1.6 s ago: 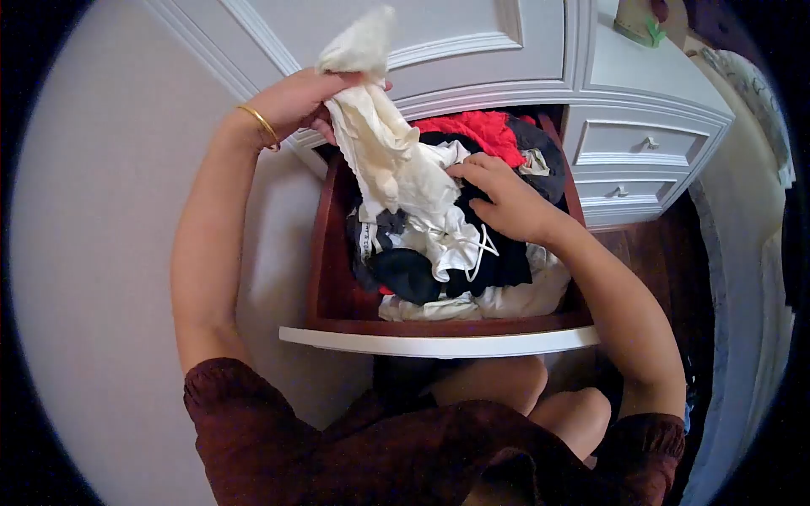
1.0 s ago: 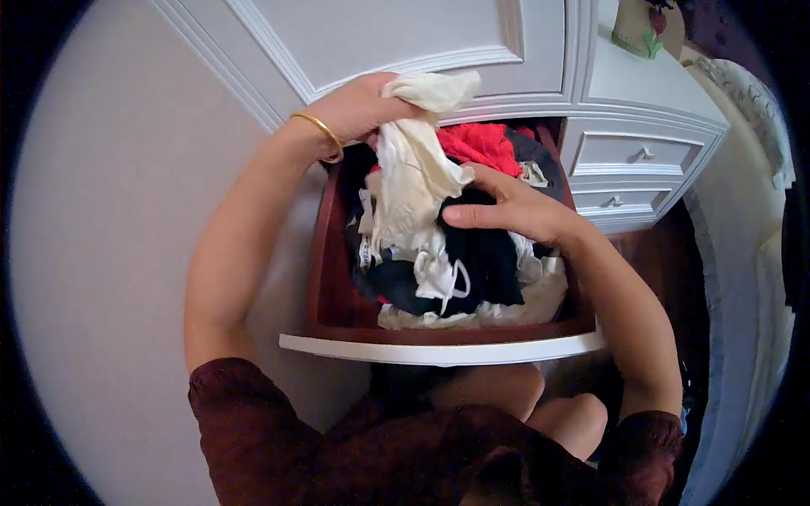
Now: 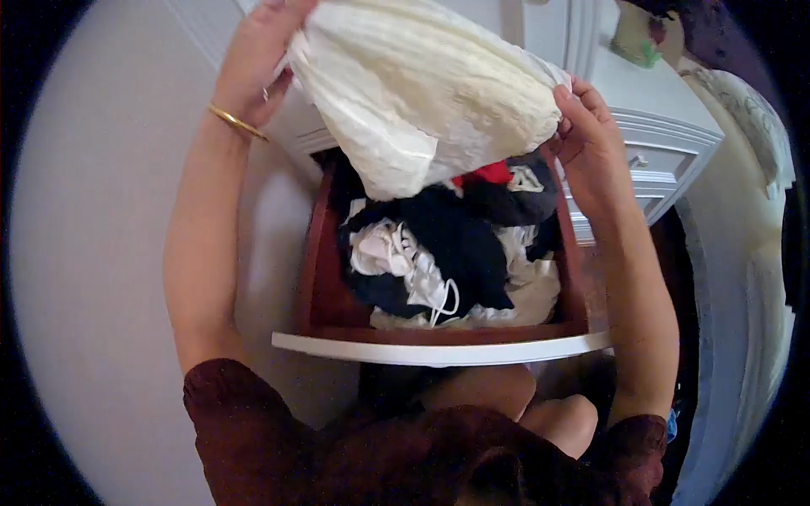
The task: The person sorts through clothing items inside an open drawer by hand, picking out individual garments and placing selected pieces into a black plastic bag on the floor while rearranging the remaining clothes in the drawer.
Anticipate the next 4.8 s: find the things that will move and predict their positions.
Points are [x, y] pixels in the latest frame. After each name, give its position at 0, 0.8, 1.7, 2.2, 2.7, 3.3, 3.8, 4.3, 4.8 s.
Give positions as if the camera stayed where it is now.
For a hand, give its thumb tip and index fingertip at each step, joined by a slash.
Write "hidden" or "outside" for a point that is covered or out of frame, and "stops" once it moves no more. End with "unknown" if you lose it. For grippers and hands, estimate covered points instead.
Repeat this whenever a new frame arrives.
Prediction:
cream underwear: [424, 95] [431, 268] [438, 214] [448, 196] [456, 192] [450, 232] stops
black underwear with red waistband: [380, 291] hidden hidden [399, 195] [386, 171] [557, 8] [636, 74] [610, 83] [615, 84]
plain black garment: [462, 247] hidden hidden [482, 252] [475, 249] [492, 272] stops
left hand: outside [382, 273]/[376, 258] [406, 279]/[411, 255] [335, 149]/[351, 126] [346, 119]/[353, 113] outside outside/[482, 26] [467, 45]/[473, 66] [411, 9]/outside
right hand: [565, 90]/[553, 81] [435, 278]/[421, 268] [463, 222]/[459, 212] [488, 200]/[475, 188] [488, 193]/[481, 182] [498, 146]/[524, 118] [659, 87]/[649, 77] [661, 64]/[644, 68] [649, 73]/[626, 81]

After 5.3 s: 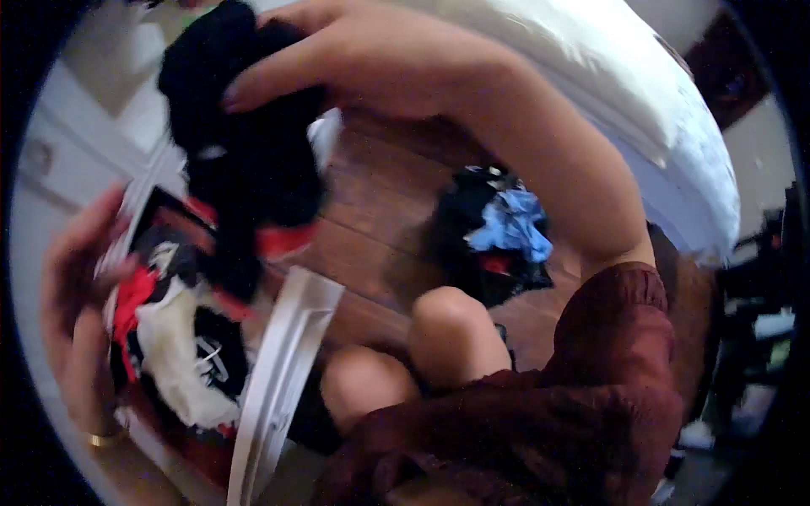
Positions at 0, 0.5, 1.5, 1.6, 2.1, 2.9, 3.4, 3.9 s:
cream underwear: [175, 354] [175, 354] [172, 359] [174, 343] [161, 318] [183, 359] stops
black underwear with red waistband: [247, 152] [504, 197] hidden hidden hidden [303, 409] [303, 409] hidden
smooth red underwear: [222, 431] [222, 431] [222, 431] [222, 431] [169, 436] [98, 311] [74, 301] [36, 267]
plain black garment: [221, 354] [221, 354] hidden hidden [202, 372] [230, 360] stops
left hand: [90, 295]/[93, 208] [150, 353]/[154, 330] [186, 417]/[183, 408] [196, 442]/[186, 433] [155, 437]/[156, 431] [103, 334]/[64, 299] [59, 337]/[57, 328] unknown
right hand: [228, 109]/[215, 93] [487, 242]/[493, 212] [169, 420]/[160, 418] [206, 408]/[193, 415] [178, 365]/[175, 366] [74, 302]/[80, 293] [68, 165]/[74, 167] [77, 69]/[78, 76]

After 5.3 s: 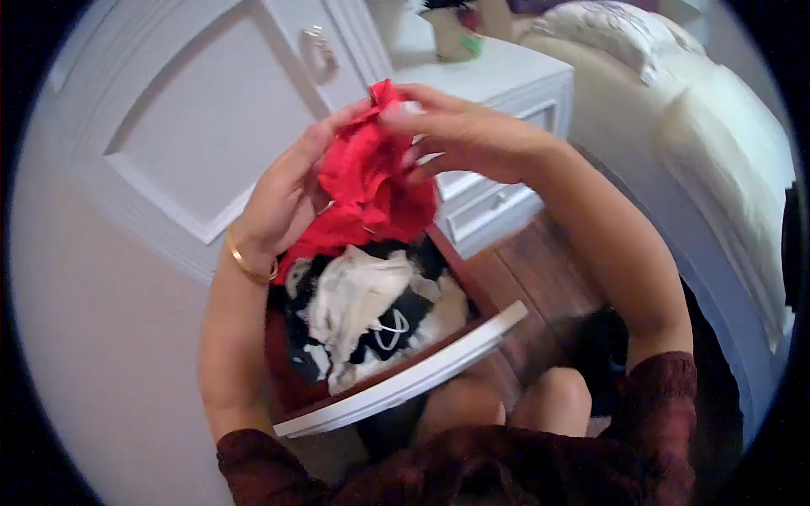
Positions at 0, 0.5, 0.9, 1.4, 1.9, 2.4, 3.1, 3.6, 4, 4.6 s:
cream underwear: [352, 297] [352, 297] [352, 297] [345, 275] hidden hidden hidden hidden hidden hidden
smooth red underwear: [373, 171] [668, 303] [633, 349] [596, 358] stops
white satin garment with straps: hidden hidden hidden hidden [361, 285] [361, 285] [361, 285] [379, 310] [355, 286] [381, 291]
ivory satin garment: [349, 374] [349, 374] [349, 374] [349, 374] [350, 372] [420, 322] [412, 275] [414, 250] [399, 272] [418, 260]
plain black garment: [399, 324] [399, 324] [399, 324] [380, 320] [332, 298] [329, 312] [326, 355] [335, 358] stops
left hand: [311, 128]/[359, 121] [392, 228]/[394, 189] [354, 269]/[364, 244] [333, 339]/[343, 303] [299, 309]/[302, 285] [298, 289]/[298, 278] [353, 336]/[347, 310] [379, 366]/[394, 334] [356, 314]/[354, 311] [345, 338]/[359, 309]
right hand: [393, 109]/[374, 116] [674, 288]/[669, 259] [621, 361]/[627, 338] [402, 310]/[383, 302] [369, 352]/[363, 351] [434, 316]/[429, 312] [408, 264]/[395, 251] [409, 235]/[384, 232] [393, 328]/[381, 329] [418, 318]/[392, 308]

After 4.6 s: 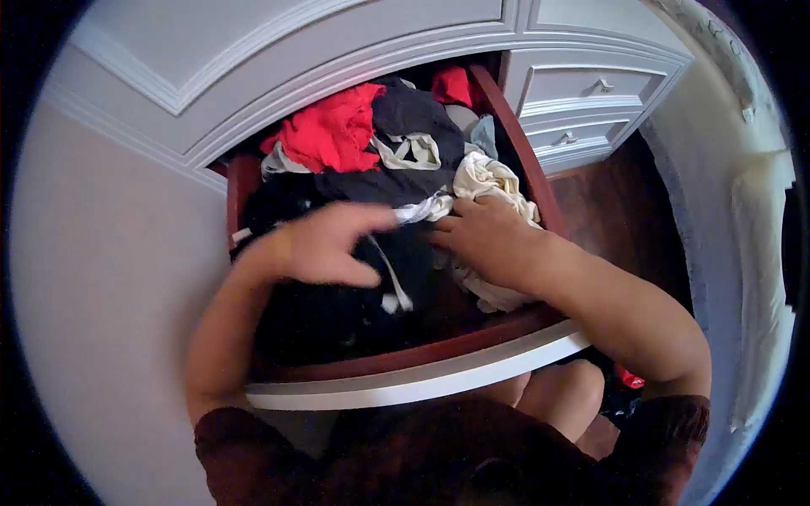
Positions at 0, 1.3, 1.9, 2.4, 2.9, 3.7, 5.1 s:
black underwear with pale panels: hidden [369, 74] [350, 42] [430, 36] [492, 113] [723, 330] hidden
white satin garment with straps: [424, 209] [406, 222] [406, 222] [406, 222] [406, 222] [406, 222] [388, 234]
ivory satin garment: [491, 183] [491, 218] stops
left hand: [371, 279]/[400, 238] [192, 59]/[189, 66] [127, 28]/outside [128, 46]/outside [321, 106]/[327, 85] [406, 248]/[428, 224] [328, 167]/[347, 155]
right hand: [468, 261]/[436, 237] outside outside outside [581, 30]/[573, 37] [732, 355]/[729, 338] [410, 293]/[386, 250]

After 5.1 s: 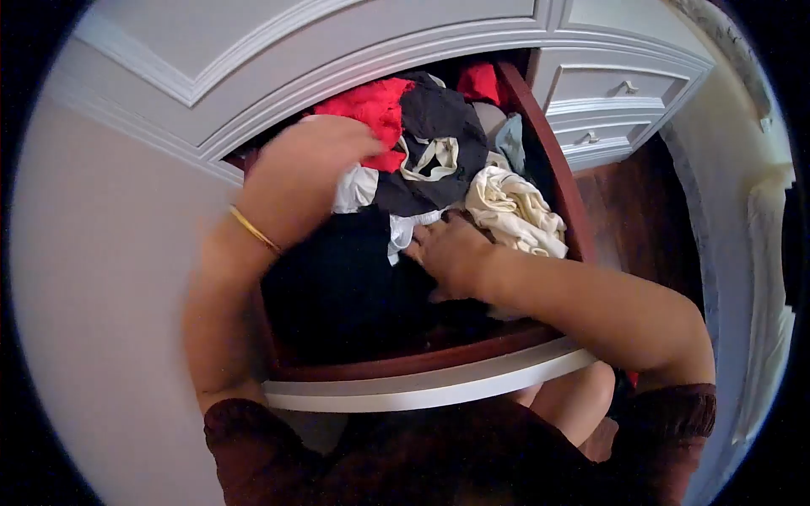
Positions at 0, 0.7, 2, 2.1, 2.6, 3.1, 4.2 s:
red lace-edged underwear: [373, 114] [373, 114] [330, 93] [332, 92] [335, 96] [351, 126] [363, 194]
dark gray underwear with pale trim: [433, 149] [433, 149] [367, 118] [369, 121] [378, 128] [422, 162] [422, 162]
white satin garment with straps: [411, 230] hidden [341, 215] [341, 215] [341, 215] [436, 238] [429, 285]
ivory satin garment: [515, 211] [536, 175] [531, 176] [531, 173] [515, 212] stops
left hand: [356, 160]/[376, 149] [362, 280]/[400, 245] [377, 167]/[375, 148] [373, 171]/[373, 153] [373, 207]/[376, 166] [432, 320]/[424, 286] [329, 250]/[312, 213]
right hand: [433, 292]/[409, 247] [519, 262]/[517, 257] [499, 267]/[499, 255] [488, 269]/[489, 258] [418, 204]/[428, 203] [470, 318]/[467, 313] [556, 250]/[556, 236]

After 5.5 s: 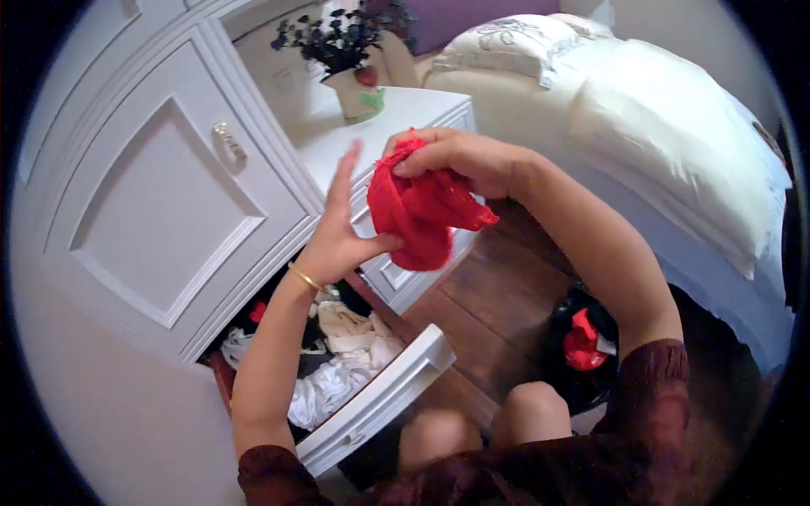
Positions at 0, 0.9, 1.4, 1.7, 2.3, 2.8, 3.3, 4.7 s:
red lace-edged underwear: [421, 206] [552, 160] [618, 179] [664, 324] [661, 327] [601, 325] [590, 309] [624, 291]
left hand: [401, 239]/[360, 151] [451, 134]/[455, 144] [537, 193]/[564, 171] [631, 408]/[659, 386] [623, 320]/[626, 308] [581, 285]/[603, 297] [538, 288]/[555, 292] [543, 334]/[547, 322]
right hand: [402, 170]/[387, 170] [631, 124]/[625, 125] [701, 133]/[692, 124] [690, 273]/[684, 253] [687, 287]/[683, 263] [654, 305]/[633, 299] [655, 278]/[643, 275] [629, 315]/[632, 291]

